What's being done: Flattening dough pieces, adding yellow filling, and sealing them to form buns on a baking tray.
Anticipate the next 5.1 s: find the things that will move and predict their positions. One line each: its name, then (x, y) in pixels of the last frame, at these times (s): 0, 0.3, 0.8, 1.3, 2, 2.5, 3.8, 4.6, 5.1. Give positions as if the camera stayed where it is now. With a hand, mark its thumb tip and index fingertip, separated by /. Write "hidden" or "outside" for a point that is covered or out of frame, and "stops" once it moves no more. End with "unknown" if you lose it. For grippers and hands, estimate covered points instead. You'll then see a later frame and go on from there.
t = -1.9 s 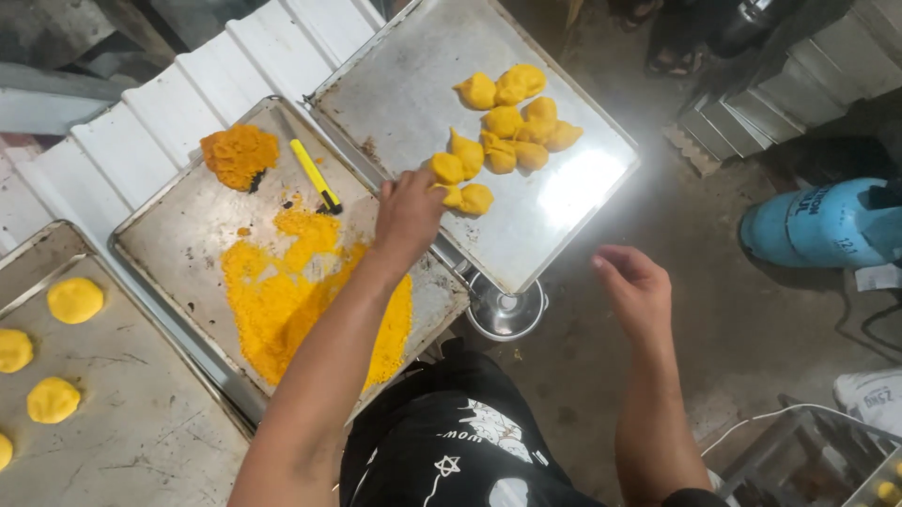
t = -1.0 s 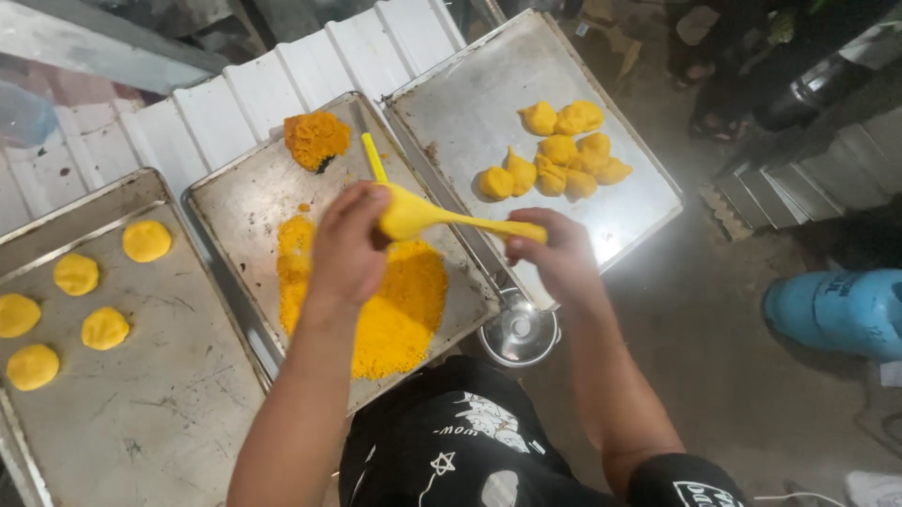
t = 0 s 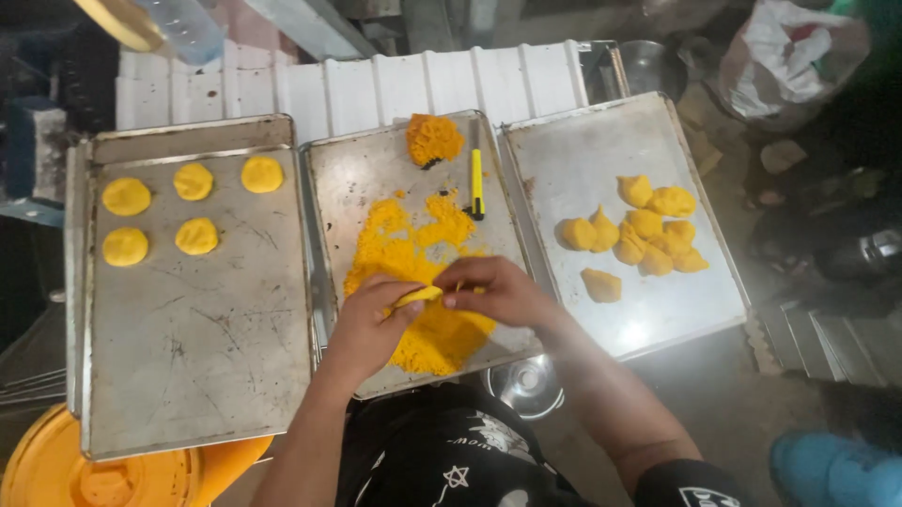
yellow dough piece: (417, 296) (353, 312) (334, 329) (329, 331) (305, 334) (321, 333) (315, 282) (215, 321) (216, 315)
pinch of orange filling: hidden hidden hidden hidden hidden hidden (325, 284) (221, 326) (217, 311)
left hand: (419, 305)/(419, 292) (358, 316)/(349, 303) (336, 334)/(335, 327) (329, 334)/(330, 329) (296, 330)/(308, 329) (314, 330)/(325, 329) (306, 277)/(326, 261) (193, 338)/(218, 308) (196, 309)/(222, 293)
right hand: (450, 294)/(442, 277) (436, 143)/(442, 110) (419, 131)/(421, 119) (437, 124)/(433, 108) (447, 126)/(442, 109) (445, 130)/(439, 120) (333, 286)/(316, 269) (225, 336)/(236, 296) (219, 349)/(181, 320)

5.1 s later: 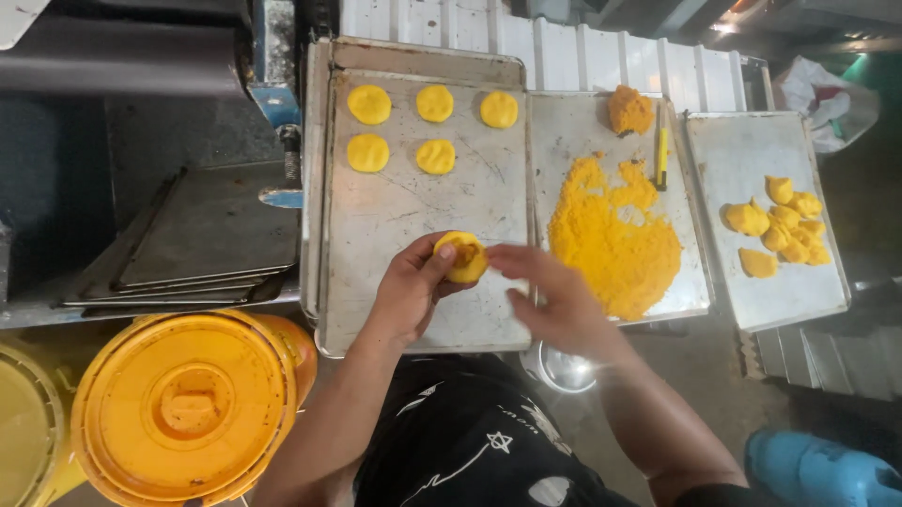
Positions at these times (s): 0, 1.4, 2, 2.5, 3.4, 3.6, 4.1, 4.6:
yellow dough piece: (459, 258) (478, 275) (450, 293) (437, 282) (448, 268) (443, 274) (443, 275) (467, 257)
pinch of orange filling: (462, 255) hidden (451, 289) hidden hidden hidden hidden hidden
left hand: (450, 249)/(461, 237) (470, 282)/(481, 251) (435, 321)/(450, 258) (436, 289)/(444, 270) (443, 292)/(446, 273) (454, 330)/(448, 277) (439, 299)/(444, 271) (466, 262)/(463, 250)
right hand: (513, 293)/(488, 257) (492, 281)/(494, 256) (462, 320)/(461, 266) (451, 288)/(449, 277) (498, 259)/(490, 237) stops

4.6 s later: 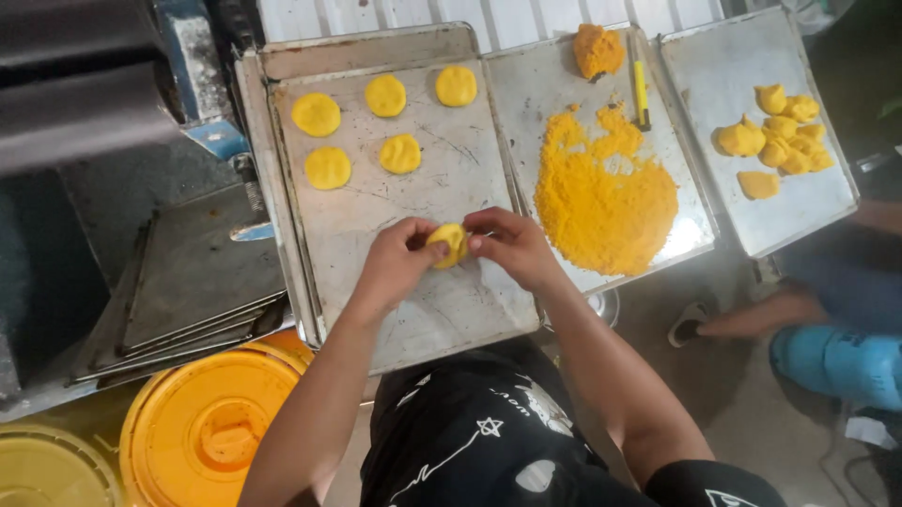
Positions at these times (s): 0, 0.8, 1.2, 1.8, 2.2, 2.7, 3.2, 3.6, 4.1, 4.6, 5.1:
yellow dough piece: (447, 245) (466, 141) (465, 134) (442, 147) stops
yellow dough piece: (771, 99) (771, 99) (771, 99) (771, 99) (771, 99) (815, 90) (697, 197) (649, 226) (595, 284) (593, 284) (589, 289)
left hand: (446, 251)/(441, 238) (355, 266)/(349, 246) (360, 273)/(357, 253) (428, 274)/(425, 245) (578, 283)/(572, 259) (696, 220)/(678, 186) (708, 192)/(689, 187) (648, 237)/(635, 220) (593, 295)/(591, 277) (591, 295)/(589, 277) (587, 300)/(584, 285)
right hand: (472, 242)/(468, 223) (476, 134)/(482, 121) (477, 127)/(480, 116) (681, 194)/(682, 188) (837, 124)/(851, 111) (824, 101)/(826, 88) (717, 204)/(713, 167) (672, 227)/(656, 214) (613, 89)/(611, 44) (603, 84)/(606, 42) (607, 64)/(606, 50)

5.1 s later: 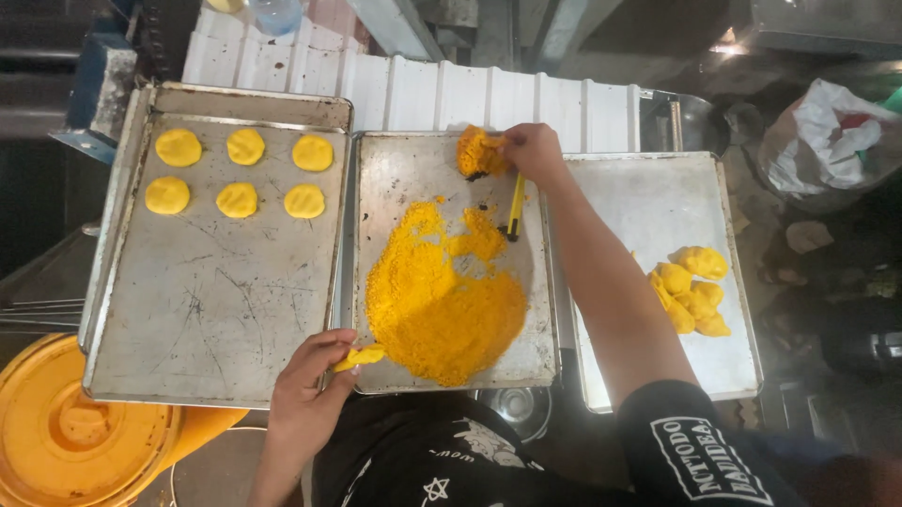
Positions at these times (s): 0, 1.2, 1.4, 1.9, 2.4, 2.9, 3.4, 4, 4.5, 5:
yellow dough piece: (358, 358) (339, 336) (349, 338) (343, 339) (349, 323) (363, 307) (310, 306) (239, 304) (182, 324) (235, 304)
pinch of orange filling: hidden hidden hidden hidden (512, 169) (422, 229) (308, 303) (236, 302) (180, 322) hidden
left hand: (355, 369)/(350, 352) (322, 336)/(333, 325) (334, 335)/(345, 326) (331, 340)/(340, 328) (336, 320)/(344, 308) (342, 297)/(362, 285) (288, 303)/(312, 286) (220, 326)/(234, 276) (172, 356)/(181, 293) (234, 313)/(238, 292)
right hand: (501, 150)/(504, 137) (523, 157)/(529, 140) (528, 148)/(536, 132) (508, 151)/(504, 133) (509, 176)/(519, 163) (380, 311)/(367, 291) (334, 309)/(318, 290) (263, 318)/(267, 294) (198, 355)/(195, 299) (249, 311)/(244, 302)

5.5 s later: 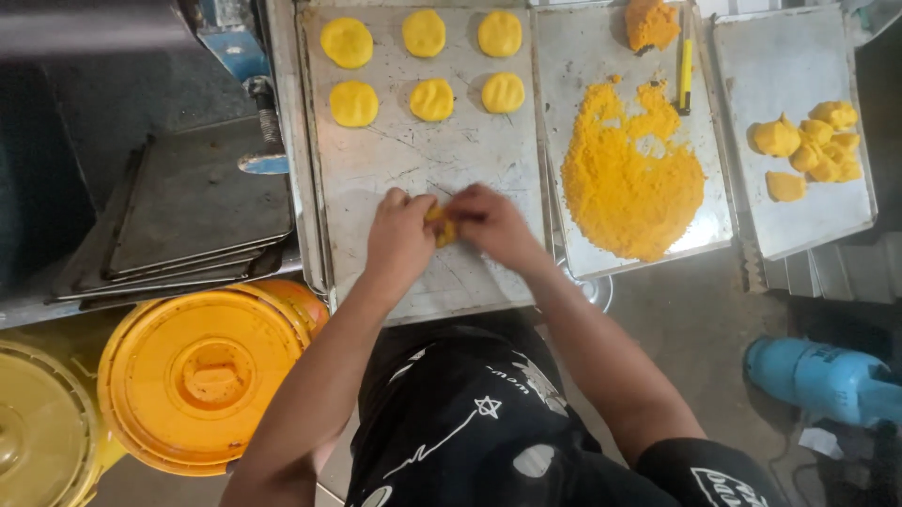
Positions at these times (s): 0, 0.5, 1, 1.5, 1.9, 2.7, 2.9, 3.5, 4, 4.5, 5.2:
yellow dough piece: (441, 225) (434, 221) (429, 221) (424, 223) (378, 169) (364, 156) (363, 161) (371, 182) stops
yellow dough piece: (785, 186) (785, 186) (785, 186) (785, 186) (785, 186) (785, 186) (785, 186) (785, 186) (785, 186) (780, 235) (701, 279)
left hand: (435, 224)/(432, 203) (450, 275)/(438, 221) (438, 258)/(435, 214) (422, 234)/(417, 219) (328, 200)/(312, 171) (348, 153)/(349, 143) (370, 183)/(351, 150) (454, 210)/(445, 163) (635, 263)/(622, 222) (795, 228)/(781, 235) (701, 290)/(724, 267)
right hand: (462, 226)/(453, 211) (489, 202)/(482, 186) (484, 208)/(478, 193) (450, 221)/(444, 194) (389, 157)/(393, 147) (386, 159)/(390, 155) (413, 163)/(414, 157) (637, 217)/(629, 211) (837, 246)/(841, 240) (797, 248)/(806, 221) (713, 122)/(729, 84)

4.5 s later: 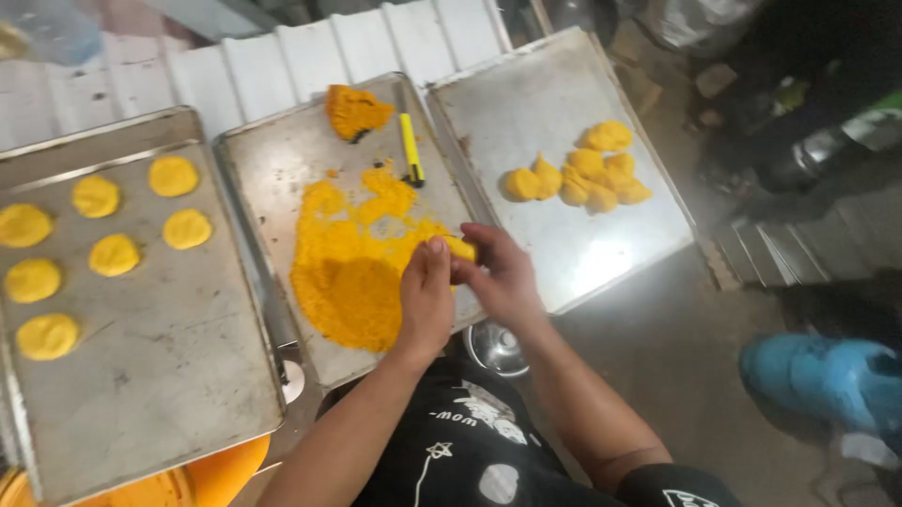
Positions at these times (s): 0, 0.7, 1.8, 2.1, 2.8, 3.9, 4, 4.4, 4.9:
yellow dough piece: (457, 251) (289, 340) (275, 350) (304, 300) (225, 321) (216, 329) (222, 329) (225, 349) (227, 323)
pinch of orange filling: hidden hidden (378, 105) (365, 167) (181, 332) (159, 344) (163, 345) hidden hidden
left hand: (435, 247)/(451, 251) (284, 351)/(274, 328) (259, 354)/(260, 345) (280, 304)/(284, 291) (147, 338)/(178, 306) (163, 380)/(148, 316) (166, 379)/(148, 318) (168, 385)/(157, 355) (201, 343)/(195, 328)
right hand: (458, 262)/(467, 232) (386, 161)/(390, 122) (374, 97)/(378, 106) (385, 162)/(366, 160) (198, 341)/(181, 321) (187, 365)/(153, 306) (195, 368)/(160, 319) (186, 379)/(164, 346) (206, 344)/(192, 333)

